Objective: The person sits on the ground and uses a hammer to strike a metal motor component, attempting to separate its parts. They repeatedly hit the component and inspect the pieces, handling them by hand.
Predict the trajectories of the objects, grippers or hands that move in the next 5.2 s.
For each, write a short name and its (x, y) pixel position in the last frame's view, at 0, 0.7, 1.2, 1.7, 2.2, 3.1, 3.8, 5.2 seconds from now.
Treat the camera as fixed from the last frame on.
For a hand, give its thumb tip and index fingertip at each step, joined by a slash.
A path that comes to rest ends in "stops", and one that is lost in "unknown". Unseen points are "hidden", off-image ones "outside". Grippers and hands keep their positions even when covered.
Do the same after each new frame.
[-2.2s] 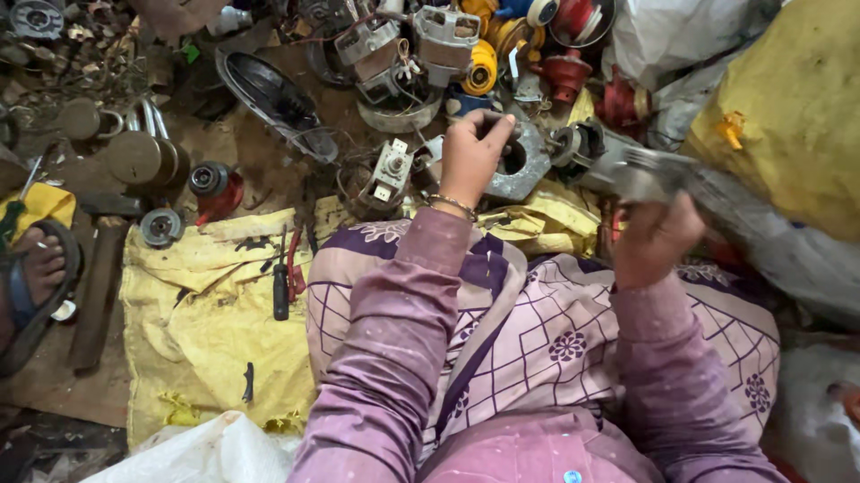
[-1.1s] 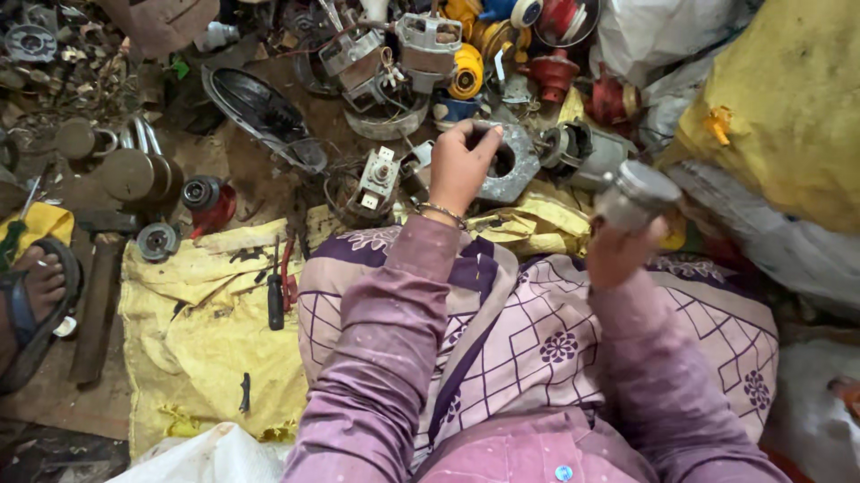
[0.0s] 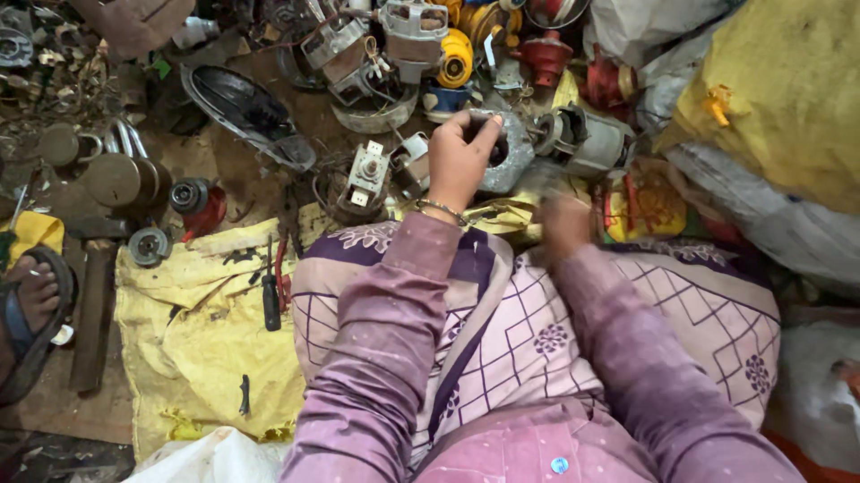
silver metal piston: (543, 182) (577, 173) (546, 188) (548, 182) (606, 189) (597, 193) (535, 176) (527, 175)
left hand: (502, 119)/(498, 127) (526, 137)/(525, 157) (546, 155)/(540, 182) (543, 153)/(541, 168) (507, 121)/(508, 129) (498, 129)/(499, 133) (497, 123)/(497, 130) (495, 133)/(489, 134)
right hand: (539, 211)/(547, 211) (570, 192)/(578, 230) (547, 204)/(551, 234) (552, 198)/(543, 221) (575, 190)/(573, 201) (565, 198)/(569, 197) (533, 194)/(540, 197) (536, 203)/(543, 206)

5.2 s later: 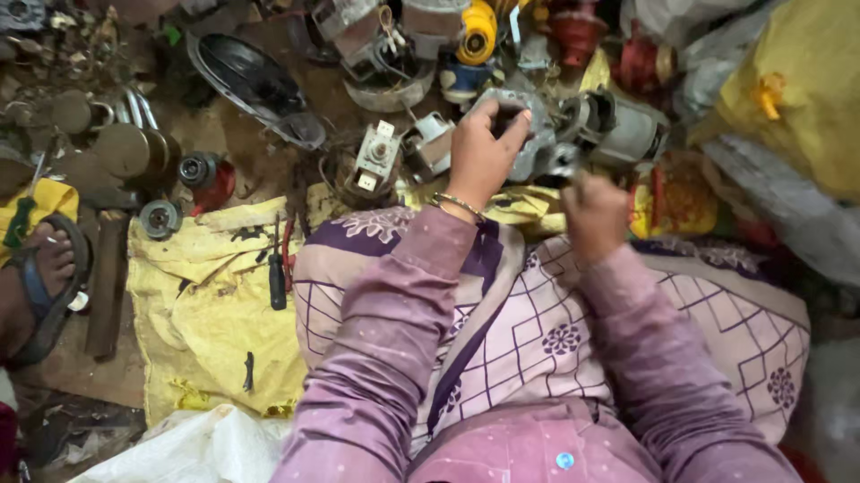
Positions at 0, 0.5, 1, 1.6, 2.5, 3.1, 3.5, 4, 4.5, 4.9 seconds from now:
silver metal piston: (559, 164) (582, 158) (619, 168) (611, 157) (594, 159) (562, 173) (564, 175) (561, 180) (560, 180) (602, 172)
dark connecting rod: hidden hidden hidden hidden (588, 209) (571, 214) (571, 211) (566, 209) (560, 210) hidden
left hand: (525, 118)/(519, 118) (525, 116)/(519, 117) (527, 109)/(523, 109) (531, 112)/(533, 121) (561, 148)/(553, 155) (555, 140)/(559, 157) (562, 154)/(545, 160) (563, 167)/(531, 162) (564, 167)/(528, 157) (523, 105)/(524, 120)
right hand: (567, 195)/(574, 198) (597, 195)/(603, 201) (623, 194)/(626, 195) (605, 180)/(614, 215) (591, 180)/(586, 196) (578, 178)/(570, 217) (586, 174)/(568, 195) (576, 181)/(567, 182) (572, 179)/(564, 175) (587, 195)/(596, 193)

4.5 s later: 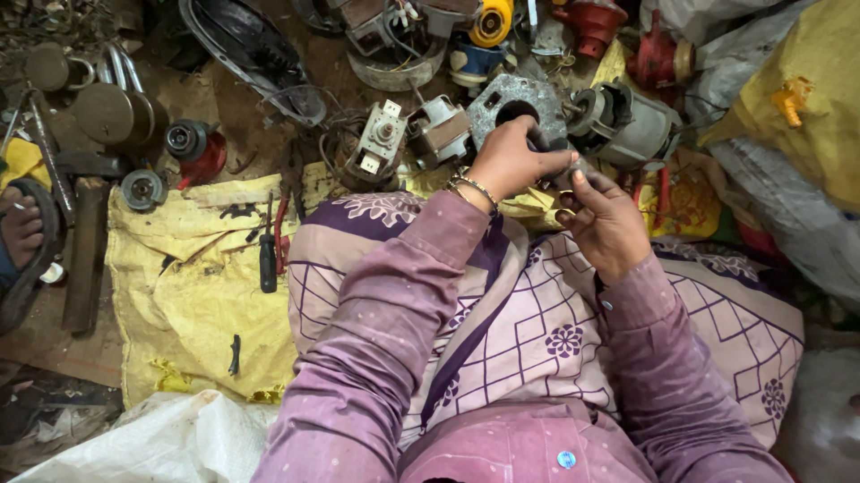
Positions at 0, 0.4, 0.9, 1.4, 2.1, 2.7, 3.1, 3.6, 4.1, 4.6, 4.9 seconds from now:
silver metal piston: (570, 172) (616, 166) (566, 165) (532, 172) (615, 166) (540, 181) (579, 175) (587, 151) (608, 178) (567, 162) (520, 186)
dark connecting rod: (568, 203) hidden hidden hidden hidden hidden hidden (567, 193) (596, 217) hidden hidden
left hand: (575, 158)/(538, 146) (538, 90)/(537, 106) (531, 93)/(530, 103) (541, 98)/(539, 106) (543, 99)/(537, 104) (540, 98)/(535, 104) (581, 153)/(564, 164) (580, 135)/(580, 136) (576, 124)/(576, 135) (531, 88)/(528, 95) (517, 73)/(519, 72)
right hand: (583, 171)/(574, 167) (599, 189)/(608, 187) (561, 183)/(571, 176) (551, 175)/(563, 177) (612, 200)/(616, 201) (549, 187)/(553, 184) (623, 172)/(597, 172) (601, 175)/(575, 164) (609, 186)/(590, 202) (579, 184)/(570, 180) (529, 190)/(522, 198)

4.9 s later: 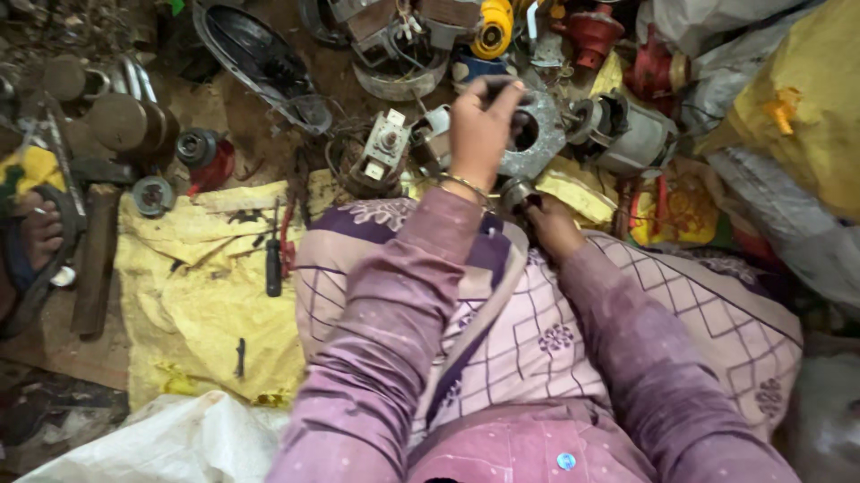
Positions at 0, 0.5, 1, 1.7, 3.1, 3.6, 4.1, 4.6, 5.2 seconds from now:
silver metal piston: (519, 196) (530, 182) (554, 195) (553, 176) (535, 197) (577, 168) (577, 182) (569, 182) (541, 178)
left hand: (517, 87)/(519, 86) (533, 96)/(532, 96) (530, 103)/(528, 103) (537, 106)/(535, 104) (534, 103)/(535, 107) (566, 132)/(553, 150) (583, 169)/(566, 160) (554, 113)/(550, 127) (553, 117)/(547, 127)
right hand: (527, 201)/(520, 208) (539, 198)/(532, 208) (552, 204)/(549, 200) (567, 197)/(567, 204) (553, 199)/(560, 208) (579, 186)/(591, 223) (575, 192)/(561, 208) (570, 189)/(569, 181) (558, 192)/(560, 190)

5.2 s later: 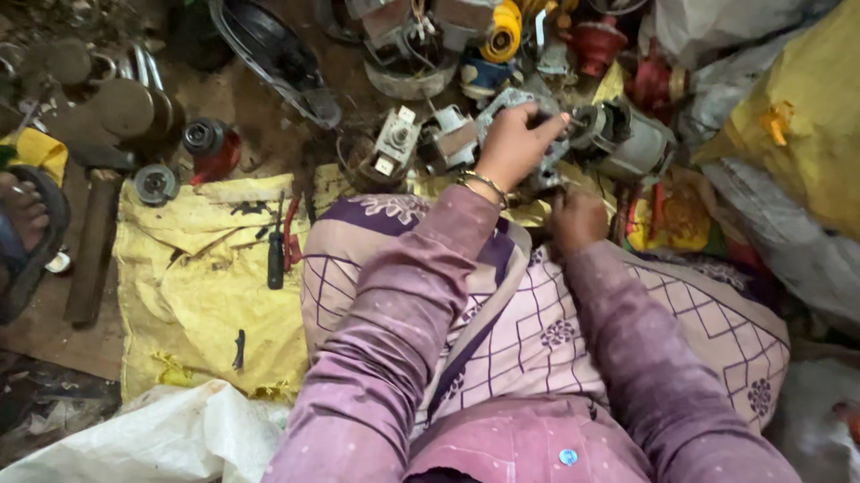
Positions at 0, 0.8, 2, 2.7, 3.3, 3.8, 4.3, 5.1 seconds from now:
silver metal piston: (548, 178) (564, 184) (577, 171) (594, 171) (575, 163) (518, 128) (505, 115) (526, 139)
dark connecting rod: hidden hidden (571, 209) (597, 201) (582, 192) (654, 241) (636, 234) (619, 231)
left hand: (566, 117)/(560, 127) (570, 122)/(559, 127) (561, 115)/(547, 127) (576, 148)/(556, 154) (569, 180)/(575, 136) (523, 146)/(511, 114) (513, 131)/(499, 103) (521, 158)/(509, 128)
right hand: (565, 193)/(566, 191) (570, 196)/(573, 184) (580, 188)/(574, 203) (599, 185)/(585, 198) (585, 178)/(582, 189) (639, 229)/(641, 231) (619, 226)/(619, 230) (605, 226)/(605, 232)

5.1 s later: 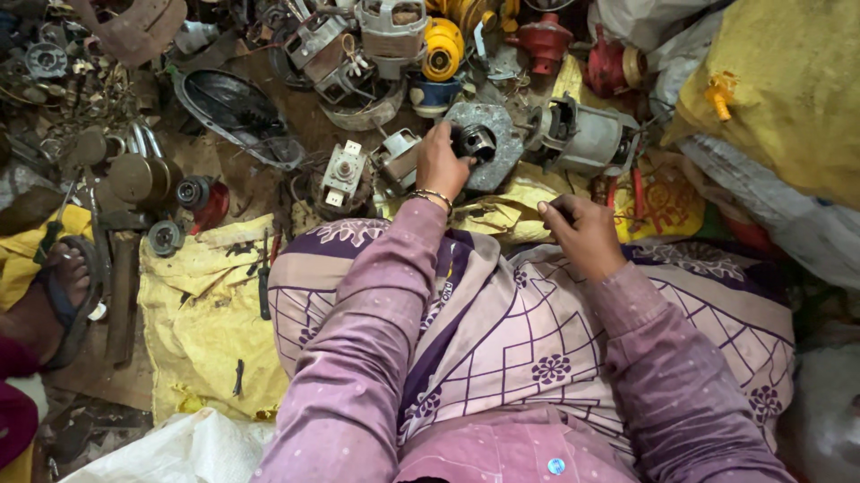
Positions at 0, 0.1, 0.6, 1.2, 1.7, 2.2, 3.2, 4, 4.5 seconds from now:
silver metal piston: (473, 142) (480, 141) (263, 163) hidden hidden hidden hidden hidden hidden
dark connecting rod: (562, 212) (575, 213) (591, 193) (590, 198) (575, 209) (587, 213) hidden (568, 218) (560, 238)
wooden-handled hammer with metal tool: (124, 287) (124, 287) (124, 287) (124, 287) (124, 287) (124, 287) (142, 265) (157, 272) (257, 272)
left hand: (473, 160)/(455, 135) (484, 160)/(458, 123) (283, 169)/(255, 157) (297, 252)/(280, 248) (315, 248)/(300, 251) (86, 273)/(70, 262) (177, 260)/(183, 273) (160, 290)/(114, 274) (279, 284)/(246, 258)
right hand: (545, 210)/(551, 216) (552, 208)/(556, 215) (571, 186)/(575, 193) (566, 192)/(580, 201) (556, 206)/(571, 207) (567, 209)/(579, 210) (551, 228)/(560, 225) (555, 215)/(563, 214) (544, 245)/(541, 230)

